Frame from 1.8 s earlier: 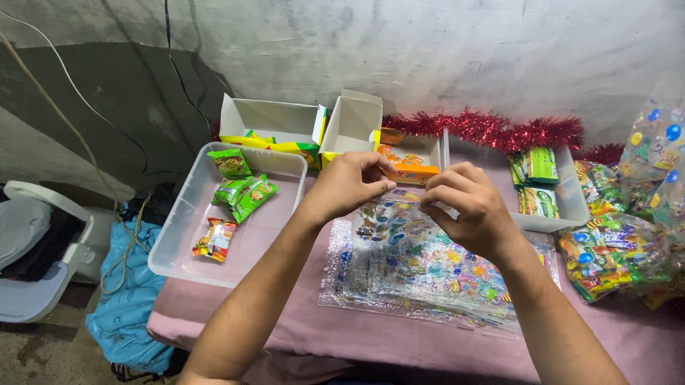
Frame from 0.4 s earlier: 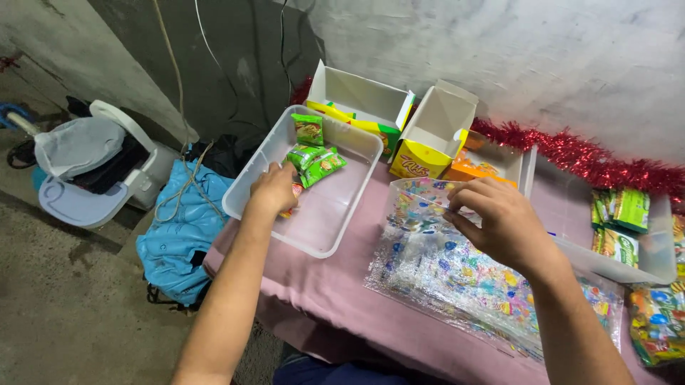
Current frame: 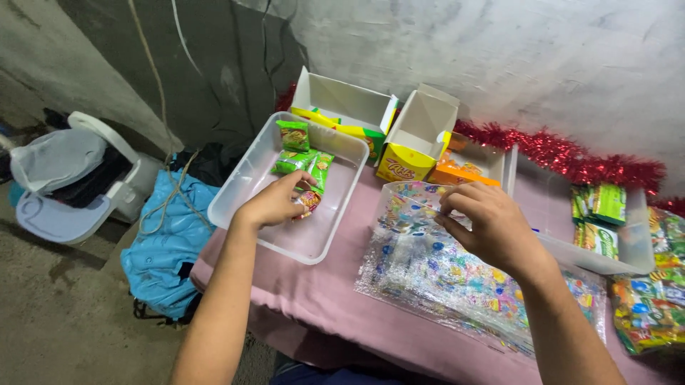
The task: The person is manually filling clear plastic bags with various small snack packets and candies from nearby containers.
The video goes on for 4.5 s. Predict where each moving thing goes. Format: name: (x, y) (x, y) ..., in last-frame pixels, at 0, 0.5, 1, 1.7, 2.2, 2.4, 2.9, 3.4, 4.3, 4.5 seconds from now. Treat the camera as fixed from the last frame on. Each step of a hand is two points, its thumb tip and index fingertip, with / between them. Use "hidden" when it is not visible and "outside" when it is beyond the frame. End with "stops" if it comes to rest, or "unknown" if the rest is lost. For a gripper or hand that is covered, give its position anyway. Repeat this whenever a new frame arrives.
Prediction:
clear balloon-print plastic bag: (412, 210) (416, 209) (411, 205) (420, 207) (420, 212) (424, 206) (441, 184) (438, 189) (419, 199) (420, 202)
orange-red snack packet: (307, 201) (323, 157) (414, 134) (434, 182) hidden hidden hidden hidden hidden hidden
left hand: (305, 213)/(314, 187) (328, 146)/(322, 130) (423, 137)/(419, 112) (424, 190)/(435, 175) (434, 193)/(416, 192) (445, 178)/(445, 178) (423, 222)/(425, 195) (403, 196)/(408, 165) (327, 188)/(329, 167) (327, 184)/(324, 163)
right hand: (441, 219)/(442, 218) (444, 218)/(444, 217) (443, 215)/(444, 213) (451, 211)/(452, 211) (450, 214)/(450, 210) (454, 212)/(455, 209) (473, 200)/(479, 198) (470, 208)/(474, 204) (450, 212)/(450, 208) (450, 213)/(450, 211)

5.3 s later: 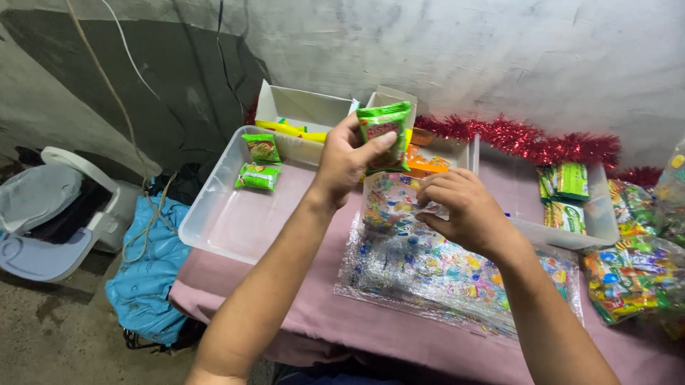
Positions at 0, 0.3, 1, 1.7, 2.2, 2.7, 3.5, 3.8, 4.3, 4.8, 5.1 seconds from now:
clear balloon-print plastic bag: (392, 203) (399, 214) (419, 219) (405, 208) (403, 209) (400, 212) (413, 199) (412, 201) stops
green snack packet: (384, 136) (413, 165) (431, 190) (416, 205) hidden hidden (423, 216) (420, 213) hidden hidden hidden
left hand: (396, 137)/(391, 119) (422, 178)/(414, 145) (432, 208)/(441, 155) (393, 239)/(381, 198) (393, 241)/(381, 207) (393, 239)/(383, 212) (403, 226)/(398, 199) (397, 223)/(394, 209) (397, 227)/(393, 218) stops
right hand: (419, 216)/(421, 209) (431, 217)/(432, 208) (434, 193)/(434, 182) (429, 203)/(428, 203) (425, 215)/(429, 213) (414, 213)/(421, 217) (430, 174)/(434, 170) (460, 142)/(459, 137) (429, 156)/(430, 143) (429, 170)/(427, 158) (428, 166)/(429, 160)

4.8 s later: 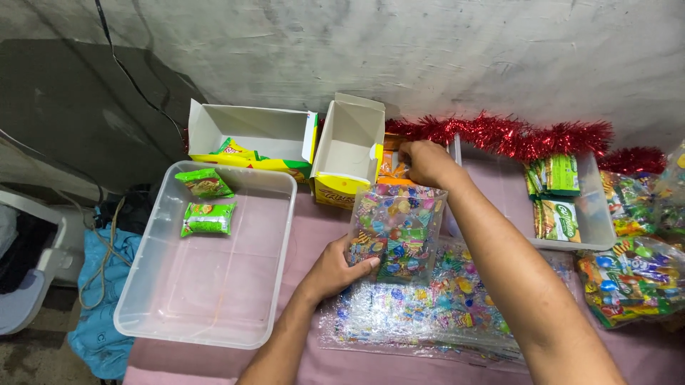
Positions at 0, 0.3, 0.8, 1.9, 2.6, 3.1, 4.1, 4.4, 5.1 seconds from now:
clear balloon-print plastic bag: (396, 232) (395, 233) (396, 235) (410, 250) (398, 263) (403, 266) (405, 244) (407, 245) (415, 248)
small orange candy packet: (400, 168) (401, 166) (410, 157) (439, 247) hidden hidden hidden hidden hidden
blue wrapped snack bar: (481, 230) (481, 230) (481, 230) hidden hidden hidden (471, 218) (473, 214) (481, 179)
left hand: (378, 264)/(374, 248) (378, 265)/(374, 249) (380, 267)/(375, 248) (389, 278)/(386, 256) (388, 271)/(385, 259) (390, 269)/(383, 261) (385, 258)/(385, 245) (391, 262)/(385, 247) (387, 284)/(383, 245)
right hand: (405, 175)/(402, 161) (404, 174)/(404, 166) (410, 149)/(404, 144) (444, 227)/(426, 202) (406, 239)/(405, 247) (388, 239)/(394, 252) (483, 225)/(478, 215) (483, 227)/(479, 212) (502, 193)/(488, 167)

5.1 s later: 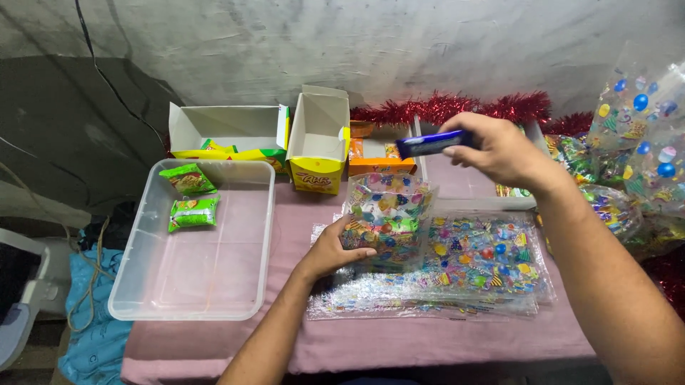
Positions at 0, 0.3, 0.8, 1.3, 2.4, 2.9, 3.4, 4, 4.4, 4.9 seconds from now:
clear balloon-print plastic bag: (390, 219) (387, 228) (382, 238) (383, 236) (380, 240) (379, 236) (409, 226) (416, 229) stops
blue wrapped snack bar: (433, 142) (391, 191) (364, 214) (365, 215) (358, 227) (365, 229) hidden hidden hidden hidden
left hand: (367, 253)/(361, 221) (372, 254)/(367, 223) (364, 233)/(374, 230) (372, 261)/(370, 223) (375, 251)/(371, 230) (374, 245)/(373, 229) (395, 234)/(386, 231) stops
right hand: (454, 153)/(440, 133) (403, 190)/(391, 168) (373, 202)/(359, 203) (371, 197)/(363, 203) (358, 250)/(364, 238) (385, 222)/(396, 222) (488, 142)/(492, 140) (499, 183)/(508, 165) (498, 186)/(511, 167) (505, 186)/(512, 176)

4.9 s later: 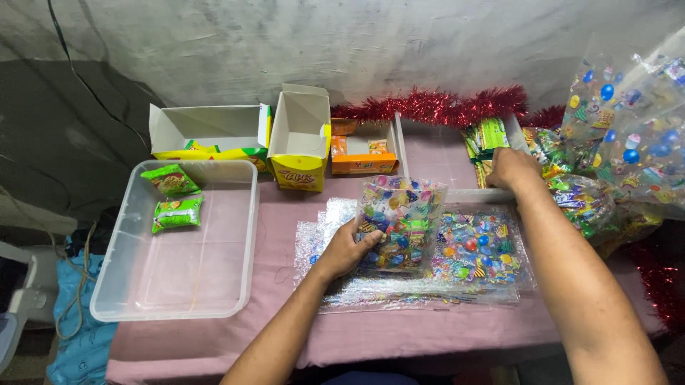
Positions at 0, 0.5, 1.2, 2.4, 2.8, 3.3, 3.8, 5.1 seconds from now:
clear balloon-print plastic bag: (400, 225) (400, 224) (399, 226) (403, 233) (403, 233) (403, 236) (405, 237) (420, 210)
green and white cracker packet: (488, 172) (488, 172) (496, 177) (419, 169) (397, 212) (401, 224) hidden hidden
right hand: (486, 180)/(492, 169) (493, 178)/(483, 168) (497, 175)/(503, 167) (435, 177)/(428, 139) (412, 206)/(409, 203) (411, 222)/(409, 217) (423, 232)/(419, 225) (445, 209)/(459, 224)

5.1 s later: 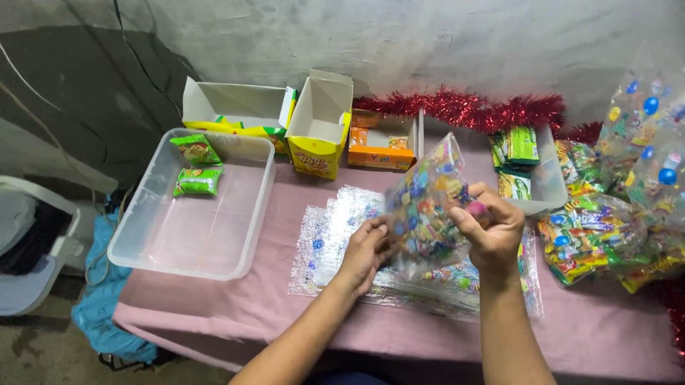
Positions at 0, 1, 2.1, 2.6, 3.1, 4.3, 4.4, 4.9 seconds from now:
clear balloon-print plastic bag: (428, 207) (398, 219) (379, 203) (365, 211) (355, 202) (363, 201) (366, 204) (372, 216)
left hand: (385, 228)/(391, 221) (348, 225)/(355, 213) (347, 220)/(344, 214) (350, 230)/(354, 217) (334, 209)/(339, 211) (351, 216)/(346, 193) (353, 216)/(349, 195) (358, 226)/(357, 203)
right hand: (450, 207)/(464, 225) (438, 223)/(441, 232) (410, 208)/(412, 211) (397, 218)/(397, 220) (407, 225)/(412, 235) (414, 212)/(427, 200) (419, 210)/(425, 202) (420, 208)/(417, 209)

